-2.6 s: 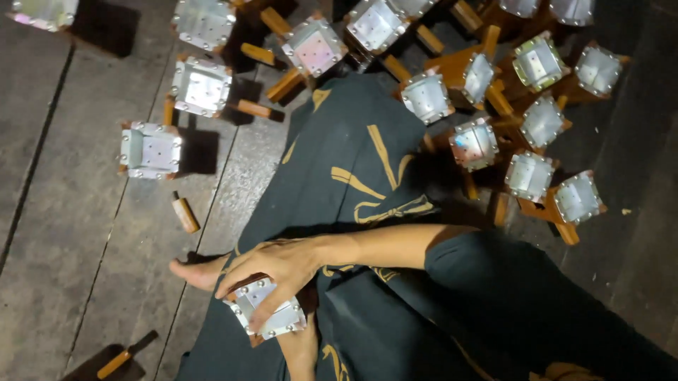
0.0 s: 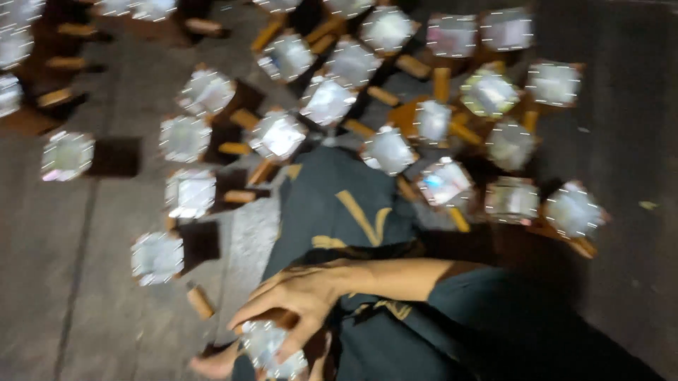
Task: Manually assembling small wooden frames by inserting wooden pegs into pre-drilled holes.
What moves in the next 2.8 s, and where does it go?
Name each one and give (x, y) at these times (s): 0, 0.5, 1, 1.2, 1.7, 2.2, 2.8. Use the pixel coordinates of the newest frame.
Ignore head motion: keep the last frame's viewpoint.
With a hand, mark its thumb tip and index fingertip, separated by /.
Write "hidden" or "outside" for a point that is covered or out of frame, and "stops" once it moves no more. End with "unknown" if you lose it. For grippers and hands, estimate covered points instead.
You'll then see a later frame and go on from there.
wooden frame with metal top and brown peg: (273, 348) (297, 323) (293, 319) (298, 310) (248, 313) (295, 375) (313, 365)
right hand: (284, 356)/(231, 326) (297, 319)/(258, 309) (291, 311)/(258, 299) (290, 307)/(259, 296) (225, 315)/(188, 317) outside (281, 378)/(244, 376)

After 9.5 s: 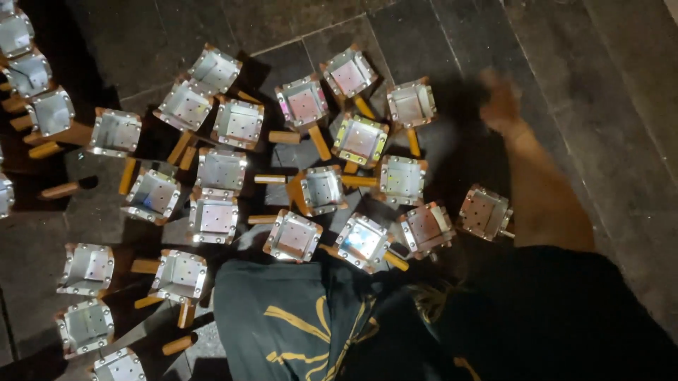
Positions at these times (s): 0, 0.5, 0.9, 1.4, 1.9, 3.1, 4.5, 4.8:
right hand: (477, 101)/(486, 75) (489, 23)/(483, 24) (238, 214)/(223, 208) outside outside outside outside outside

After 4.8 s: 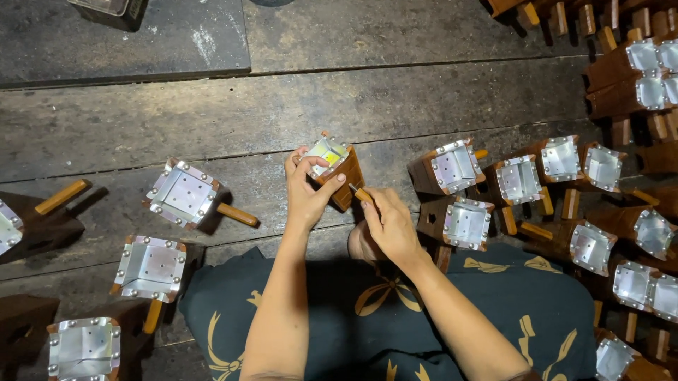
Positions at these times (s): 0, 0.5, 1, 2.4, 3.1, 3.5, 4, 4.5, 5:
wooden peg: (363, 196) (362, 199) (362, 205) (350, 205) (352, 200) (353, 202) (356, 202) (359, 204) (353, 212)
left hand: (346, 178)/(327, 167) (355, 183)/(337, 171) (356, 188)/(337, 171) (354, 182)/(323, 162) (354, 181)/(323, 164) (356, 180)/(325, 166) (352, 179)/(323, 166) (355, 179)/(324, 170) (348, 177)/(326, 168)
right hand: (365, 202)/(363, 188) (358, 208)/(363, 199) (359, 216)/(370, 203) (357, 197)/(348, 205) (347, 213)/(354, 194) (359, 192)/(351, 201) (368, 192)/(359, 197) (362, 194)/(345, 206) (355, 205)/(348, 213)

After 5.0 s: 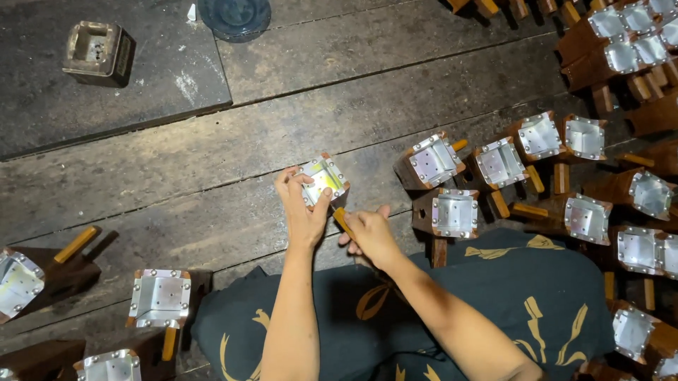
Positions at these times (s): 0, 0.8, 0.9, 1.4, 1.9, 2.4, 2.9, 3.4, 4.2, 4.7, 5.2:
left hand: (331, 189)/(310, 184) (332, 186)/(305, 185) (330, 186)/(303, 186) (331, 187)/(304, 187) (330, 188)/(304, 188) (331, 186)/(305, 188) (321, 187)/(296, 186) (312, 189)/(296, 186) stops
right hand: (345, 214)/(341, 223) (345, 207)/(344, 211) (337, 224)/(348, 203) (343, 223)/(346, 204) (337, 227)/(346, 204) (346, 219)/(350, 205) (342, 220)/(341, 215) (343, 218)/(347, 207) (335, 228)/(340, 201) (339, 225)/(341, 204) (344, 215)/(345, 201)

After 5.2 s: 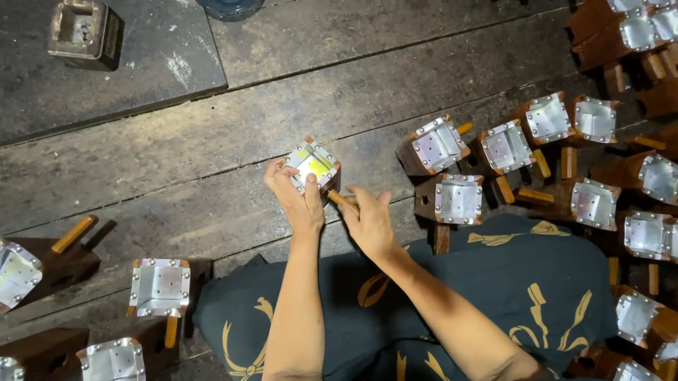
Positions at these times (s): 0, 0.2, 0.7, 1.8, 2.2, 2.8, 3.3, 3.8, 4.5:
wooden frame with yellow-marked metal top: (314, 166) (313, 168) (313, 167) (319, 167) (328, 165) (337, 203) (355, 229) (332, 205) (392, 165)
wooden peg: (341, 201) (342, 205) (344, 204) (341, 200) (347, 197) (372, 202) (365, 210) (357, 218) (403, 267)
left hand: (313, 175)/(297, 175) (312, 176)/(297, 174) (313, 175)/(297, 174) (322, 177)/(304, 175) (330, 185)/(307, 167) (294, 168)/(328, 156) (339, 178)/(376, 195) (292, 166)/(332, 157) (279, 206)/(306, 197)
right hand: (345, 204)/(347, 189) (346, 200)/(349, 197) (350, 197)/(354, 195) (341, 209)/(353, 208) (345, 206)/(355, 215) (422, 178)/(369, 151) (332, 288)/(340, 292) (416, 149)/(401, 129) (413, 229)/(441, 129)

